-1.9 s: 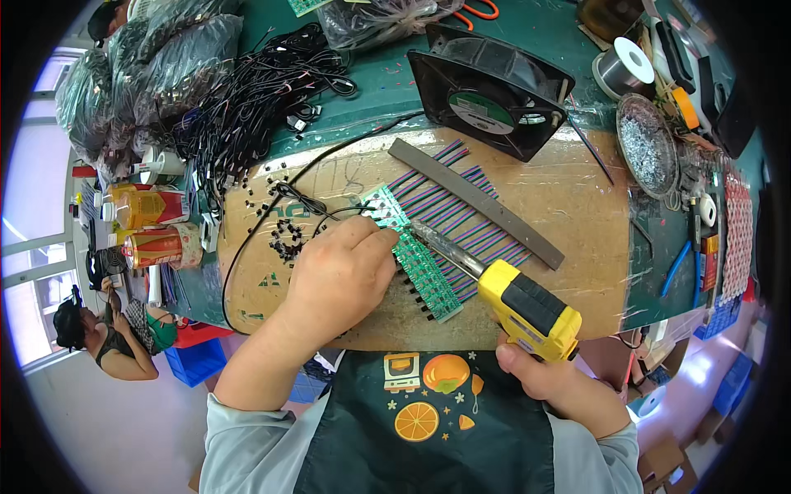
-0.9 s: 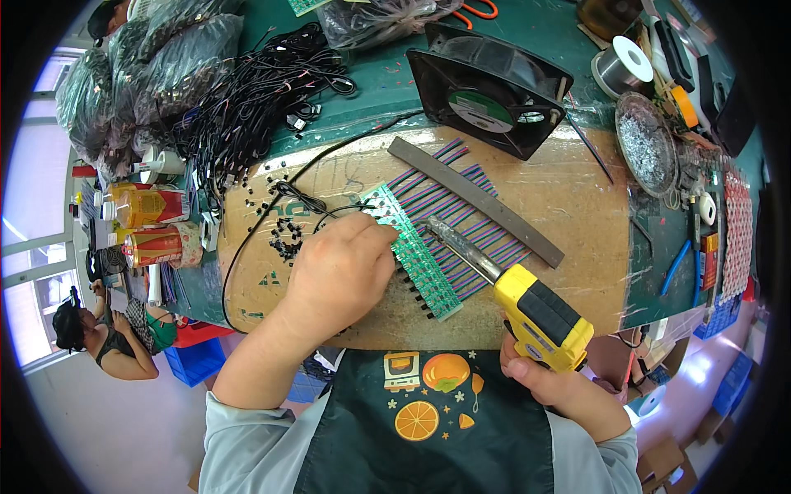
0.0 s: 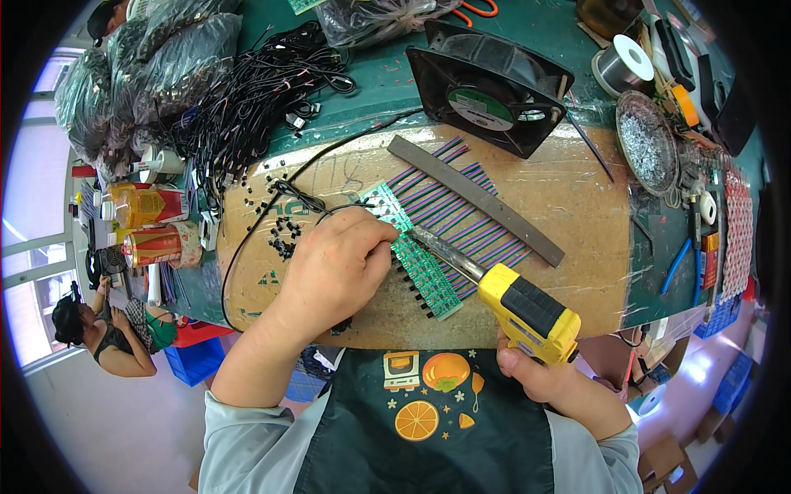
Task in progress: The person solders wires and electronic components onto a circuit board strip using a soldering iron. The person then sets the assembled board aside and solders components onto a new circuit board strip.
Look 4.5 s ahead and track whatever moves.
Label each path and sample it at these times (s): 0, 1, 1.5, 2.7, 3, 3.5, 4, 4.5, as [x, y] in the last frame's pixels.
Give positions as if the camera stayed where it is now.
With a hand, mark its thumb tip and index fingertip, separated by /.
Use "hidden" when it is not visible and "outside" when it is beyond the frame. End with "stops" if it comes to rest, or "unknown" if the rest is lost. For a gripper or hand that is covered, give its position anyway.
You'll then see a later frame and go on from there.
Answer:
yellow soldering gun: [517, 304] [540, 292] stops
bundled black USB cable: hidden hidden hidden [288, 46] [228, 31] [242, 99] [284, 129] [278, 124]
right hand: [495, 355]/[500, 345] [505, 353]/[509, 299] stops

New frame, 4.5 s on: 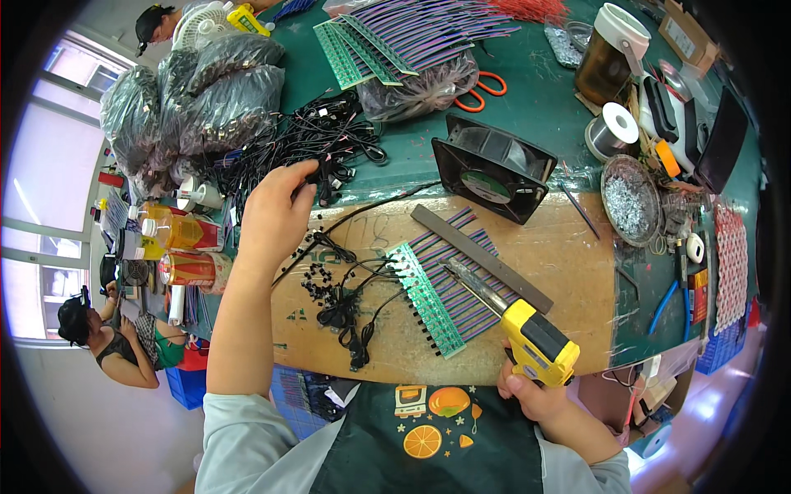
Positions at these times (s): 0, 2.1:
yellow soldering gun: [531, 332] [481, 350]
bundled black USB cable: [320, 183] [452, 385]
left hand: [305, 187]/[310, 163] [440, 387]/[436, 378]
right hand: [502, 383]/[505, 341] [457, 393]/[462, 342]

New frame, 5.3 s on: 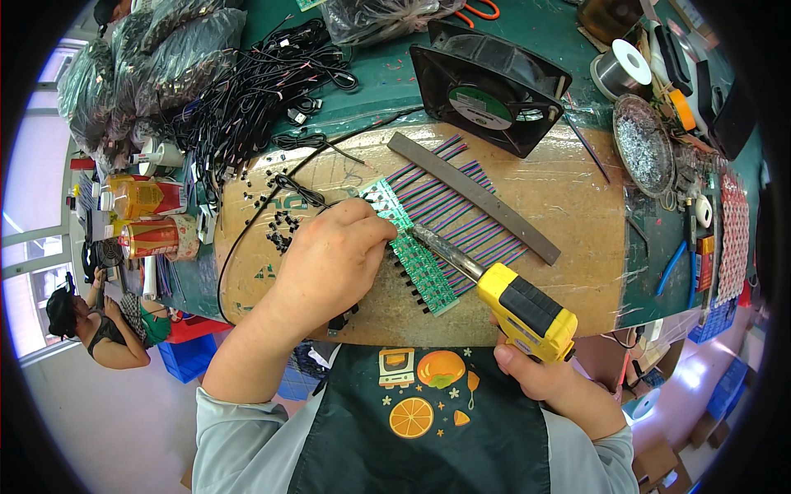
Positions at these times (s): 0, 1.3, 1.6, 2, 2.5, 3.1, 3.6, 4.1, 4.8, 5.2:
yellow soldering gun: [515, 304] [534, 298] [533, 307] [525, 311] [521, 310] [534, 308] [547, 302] [546, 291] [513, 297] [488, 303]
bundled black USB cable: [340, 319] [345, 311] [339, 304] [336, 301] [335, 301] [335, 300] [334, 308] [345, 273] stops
bundled black USB cable: [300, 141] [300, 141] [300, 141] [300, 141] [300, 141] [300, 141] [300, 141] [351, 157] [435, 332] [447, 346]
left hand: [379, 241]/[386, 233] [377, 240]/[392, 235] [380, 234]/[395, 231] [387, 231]/[395, 229] [390, 230]/[396, 229] [388, 231]/[395, 228] [391, 239]/[395, 228] [345, 164]/[350, 151] [402, 335]/[418, 325] [429, 349]/[439, 336]
right hand: [493, 353]/[496, 335] [502, 357]/[508, 305] [501, 365]/[506, 316] [497, 363]/[500, 324] [496, 360]/[499, 335] [499, 362]/[504, 316] [510, 356]/[513, 307] [510, 344]/[516, 296] [470, 349]/[473, 301] [452, 368]/[454, 299]

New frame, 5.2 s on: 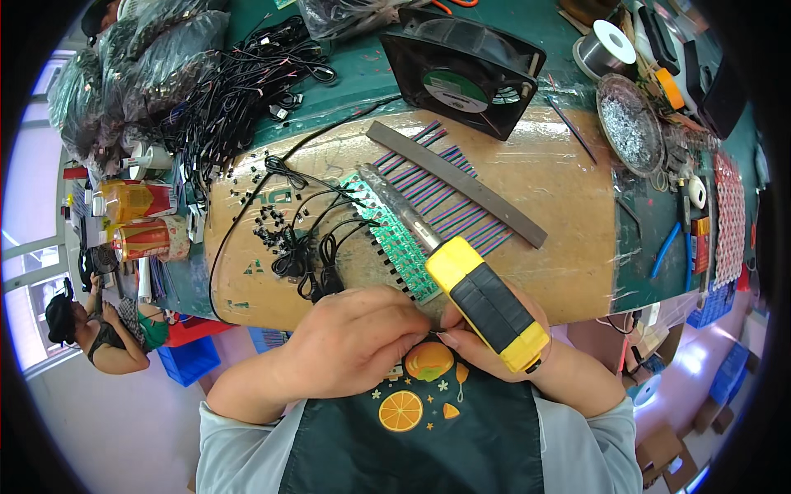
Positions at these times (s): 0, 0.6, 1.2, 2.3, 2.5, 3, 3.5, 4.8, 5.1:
yellow soldering gun: [475, 289] [515, 285] [514, 304] [527, 308] [524, 308] [517, 308] [531, 306] [546, 270] [548, 271]
bundled black USB cable: [433, 333] [379, 250] [383, 237] [385, 236] [387, 237] [389, 237] [389, 235] [317, 271] [317, 271]
bundled black USB cable: hidden hidden hidden hidden hidden hidden hidden [172, 82] [153, 108]
left hand: [415, 338]/[424, 325] [364, 256]/[377, 245] [368, 242]/[379, 233] [375, 241]/[376, 235] [382, 243]/[377, 238] [382, 240]/[377, 239] [384, 238]/[378, 238] [133, 76]/[145, 64] [108, 72]/[125, 55]
right hand: [441, 358]/[439, 286] [471, 347]/[480, 321] [487, 354]/[496, 333] [494, 361]/[497, 318] [493, 361]/[496, 320] [491, 359]/[493, 337] [498, 358]/[500, 327] [516, 324]/[516, 280] [515, 324]/[516, 280]

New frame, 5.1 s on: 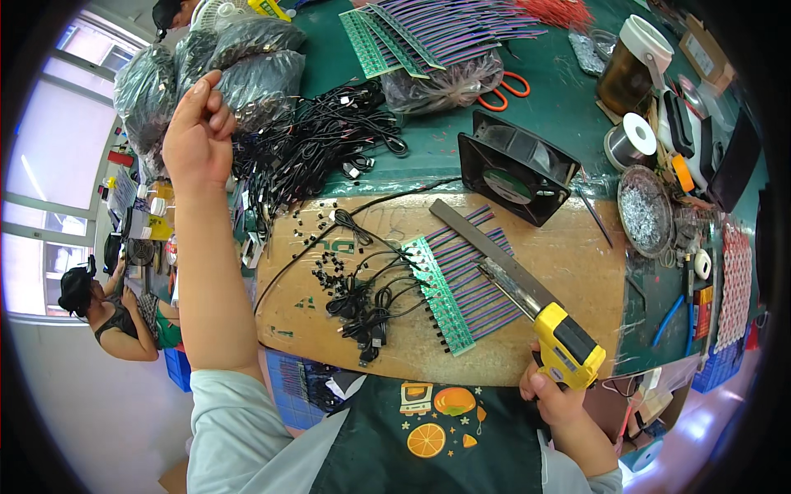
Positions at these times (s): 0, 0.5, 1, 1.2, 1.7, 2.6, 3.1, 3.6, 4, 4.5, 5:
yellow soldering gun: [561, 336] [560, 337] [557, 338] [557, 339] [556, 340] [554, 346] [543, 366] [541, 368] [543, 366] [541, 367] [533, 368]
bundled black USB cable: [237, 136] [358, 318] [394, 298] [397, 294] [401, 297] [420, 294] [335, 304] stops
left hand: [199, 86]/[216, 75] [369, 288]/[374, 274] [422, 309]/[414, 282] [416, 298]/[407, 285] [421, 302]/[418, 297] [413, 301]/[421, 292] [421, 308]/[431, 299] stops
right hand: [528, 379]/[533, 342] [524, 383]/[532, 343] [524, 383]/[532, 344] [521, 386]/[529, 347] [522, 384]/[527, 348] [518, 389]/[527, 349] [509, 407]/[518, 394] stops

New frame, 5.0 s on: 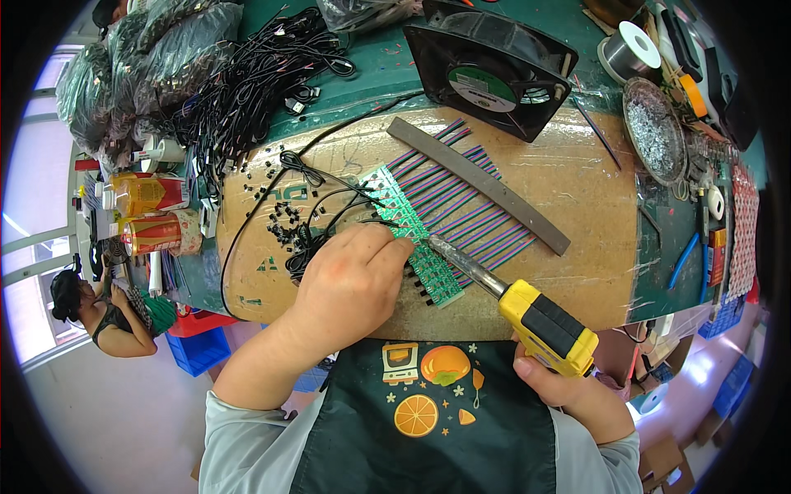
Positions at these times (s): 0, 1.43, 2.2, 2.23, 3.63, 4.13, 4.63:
yellow soldering gun: [536, 317] [542, 328] [538, 326] [538, 326] [569, 285] [568, 291] [564, 298]
bundled black USB cable: hidden hidden hidden hidden [279, 36] [106, 109] [405, 274]
left hand: [394, 259]/[406, 247] [397, 260]/[410, 249] [396, 267]/[409, 253] [396, 267]/[409, 253] [276, 31]/[269, 29] [75, 73]/[72, 69] [397, 286]/[403, 262]
right hand: [511, 366]/[520, 347] [509, 373]/[517, 354] [507, 376]/[515, 355] [508, 376]/[515, 354] [527, 343]/[534, 288] [523, 345]/[530, 292] [518, 345]/[524, 335]

